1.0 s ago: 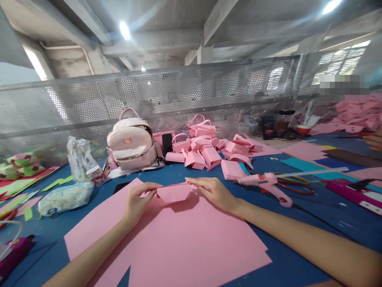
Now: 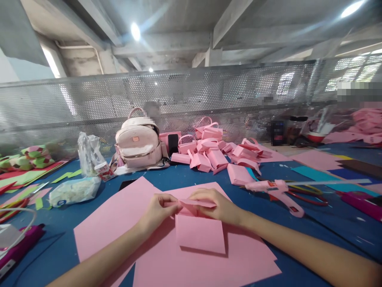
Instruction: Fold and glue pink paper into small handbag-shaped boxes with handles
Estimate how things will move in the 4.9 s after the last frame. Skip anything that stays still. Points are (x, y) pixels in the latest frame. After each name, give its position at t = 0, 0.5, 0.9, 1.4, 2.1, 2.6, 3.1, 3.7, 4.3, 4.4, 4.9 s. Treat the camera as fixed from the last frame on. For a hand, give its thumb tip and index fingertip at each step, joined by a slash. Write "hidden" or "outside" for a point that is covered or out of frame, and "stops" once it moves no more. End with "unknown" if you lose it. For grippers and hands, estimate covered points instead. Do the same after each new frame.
pink paper handbag box: (199, 227) (197, 221) (198, 219) (197, 217) (198, 220) (197, 220) (196, 222) (190, 231) (178, 231) (176, 230) (168, 234)
left hand: (184, 206)/(181, 210) (179, 197)/(179, 194) (181, 198)/(178, 195) (173, 189)/(176, 199) (181, 196)/(178, 203) (182, 198)/(179, 204) (184, 200)/(179, 205) (185, 203)/(177, 207) (183, 212)/(181, 206) (181, 203)/(179, 202) (181, 202)/(176, 205)
right hand: (192, 207)/(186, 205) (193, 203)/(187, 206) (192, 200)/(187, 201) (193, 195)/(192, 202) (197, 199)/(191, 201) (194, 199)/(191, 204) (191, 199)/(189, 203) (194, 199)/(187, 202) (193, 204)/(184, 193) (197, 203)/(185, 198) (208, 246)/(209, 269)

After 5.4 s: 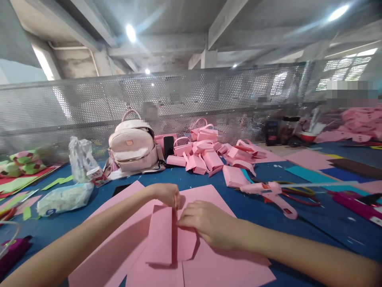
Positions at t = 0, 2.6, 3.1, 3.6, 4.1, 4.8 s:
pink paper handbag box: (168, 234) (170, 225) stops
pink hot glue gun: (270, 193) (234, 195) (179, 197) (178, 197) (179, 193) (179, 189)
left hand: (182, 209)/(182, 208) (177, 257)/(182, 248) stops
right hand: (195, 227)/(177, 231) (228, 203)/(241, 221) (183, 203)/(194, 211) (183, 202)/(194, 209) unknown

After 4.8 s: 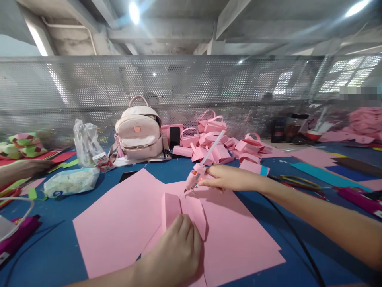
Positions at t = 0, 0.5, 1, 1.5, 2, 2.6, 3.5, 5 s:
pink paper handbag box: (181, 210) (181, 210) (181, 211) (182, 211) (182, 211) (182, 211) (182, 210) (189, 213)
pink hot glue gun: (196, 176) (195, 175) (194, 180) (195, 183) (196, 186) (194, 186) (200, 185) (245, 194)
left hand: (190, 240)/(193, 234) (191, 240)/(195, 233) (190, 242)/(195, 233) (191, 241)/(195, 232) (191, 241)/(194, 234) (190, 241)/(194, 233) (191, 242)/(195, 232) (195, 241)/(202, 238)
right hand: (199, 182)/(213, 190) (198, 182)/(216, 189) (198, 186)/(217, 192) (198, 189)/(218, 197) (200, 193)/(215, 201) (198, 192)/(218, 200) (203, 192)/(222, 200) (243, 210)/(259, 219)

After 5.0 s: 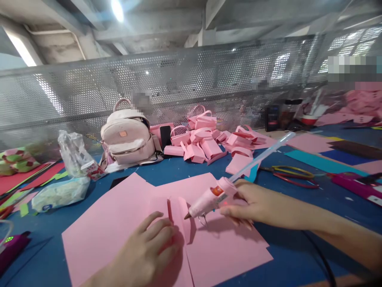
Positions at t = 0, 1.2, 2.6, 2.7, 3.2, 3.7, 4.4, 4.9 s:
pink paper handbag box: (172, 217) (172, 218) (169, 210) (169, 210) (170, 208) stops
pink hot glue gun: (215, 197) (206, 208) (234, 171) stops
left hand: (176, 247)/(184, 242) (172, 273)/(182, 235) (179, 262)/(183, 218) (179, 262)/(182, 219) (179, 253)/(182, 217) (177, 251)/(182, 216) (179, 250)/(183, 218) (178, 248)/(185, 219)
right hand: (218, 213)/(236, 220) (210, 216)/(211, 215) unknown

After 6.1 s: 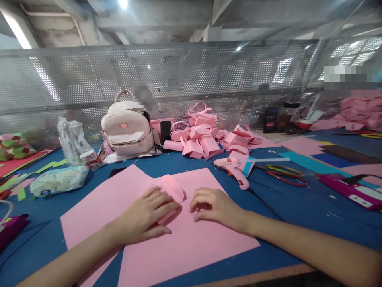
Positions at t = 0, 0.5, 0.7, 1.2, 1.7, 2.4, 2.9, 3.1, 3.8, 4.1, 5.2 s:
pink paper handbag box: (168, 196) (168, 195) (168, 195) (169, 195) (169, 196) (170, 197) (168, 199) (171, 206) (180, 216) (181, 216) (183, 205)
left hand: (174, 236)/(182, 209) (184, 248)/(190, 219) (185, 249)/(190, 219) (185, 249)/(192, 222) (185, 250)/(193, 218) (181, 240)/(188, 212) (170, 227)/(173, 203) (172, 234)/(175, 207) (181, 248)/(184, 215) (181, 244)/(186, 217) (183, 243)/(198, 226)
right hand: (190, 220)/(192, 214) (192, 214)/(192, 214) (193, 214)/(193, 216) (193, 217)/(194, 216) (200, 232)/(202, 229) (196, 216)/(191, 212) (193, 226)/(191, 221) (192, 228)/(192, 226) (189, 213)/(194, 210) (189, 213)/(198, 206) (198, 216)/(185, 188)

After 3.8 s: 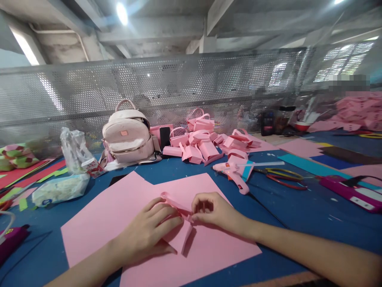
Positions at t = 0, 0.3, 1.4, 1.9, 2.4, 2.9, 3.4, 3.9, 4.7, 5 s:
pink paper handbag box: (179, 222) (180, 223) (183, 211) (179, 206) (179, 205) (177, 209) (174, 205) stops
left hand: (181, 256)/(183, 221) (181, 252)/(185, 223) (182, 251)/(197, 233) (171, 237)/(190, 231) (181, 232)/(191, 230) (175, 231)/(169, 182) (175, 223)/(162, 178) (174, 223)/(163, 179) (172, 221)/(180, 193) (179, 230)/(192, 228)
right hand: (188, 220)/(193, 217) (187, 220)/(197, 212) (198, 223)/(184, 194) (195, 231)/(195, 217) (194, 223)/(193, 222) (194, 216)/(195, 218) (185, 225)/(191, 219) (187, 212)/(191, 213) (187, 216)/(192, 216) (190, 216)/(191, 215)

